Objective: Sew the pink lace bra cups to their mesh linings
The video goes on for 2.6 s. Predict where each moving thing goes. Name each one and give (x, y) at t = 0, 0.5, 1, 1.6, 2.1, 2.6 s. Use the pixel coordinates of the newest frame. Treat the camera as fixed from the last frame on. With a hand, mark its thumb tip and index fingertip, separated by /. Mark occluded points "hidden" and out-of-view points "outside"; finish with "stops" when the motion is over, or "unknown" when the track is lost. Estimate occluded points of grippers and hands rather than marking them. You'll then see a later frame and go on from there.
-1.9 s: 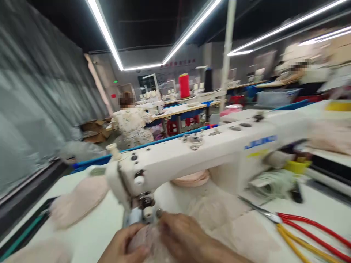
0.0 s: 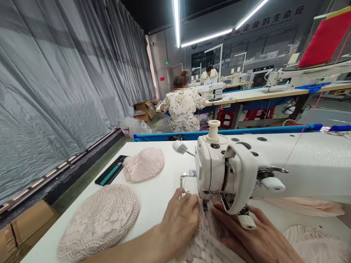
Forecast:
pink lace bra cup with mesh lining: (204, 240) (209, 229) (210, 226) (211, 228) (211, 229) (210, 226)
left hand: (191, 208)/(195, 215) (220, 257)/(219, 254) (224, 248)/(218, 243) (217, 241)/(217, 251) (217, 246)/(220, 258) (222, 254)/(223, 259)
right hand: (222, 229)/(210, 212) (243, 257)/outside (239, 243)/outside (242, 256)/outside unknown

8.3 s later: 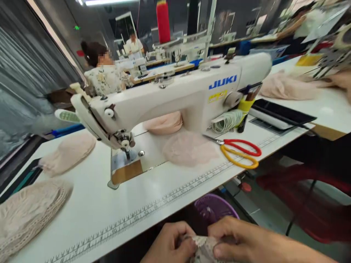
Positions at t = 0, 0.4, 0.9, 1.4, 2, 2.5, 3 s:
pink lace bra cup with mesh lining: (203, 250) (207, 243) (225, 248) (215, 258) (200, 262) (203, 262) (207, 261)
left hand: (204, 237)/(193, 252) (201, 231)/(199, 241) (199, 248)/(211, 252) (206, 262)/outside outside unknown
right hand: (210, 262)/(215, 262) (212, 232)/(221, 244) (222, 230)/(233, 239) (223, 251)/(218, 245) outside/(208, 257) unknown

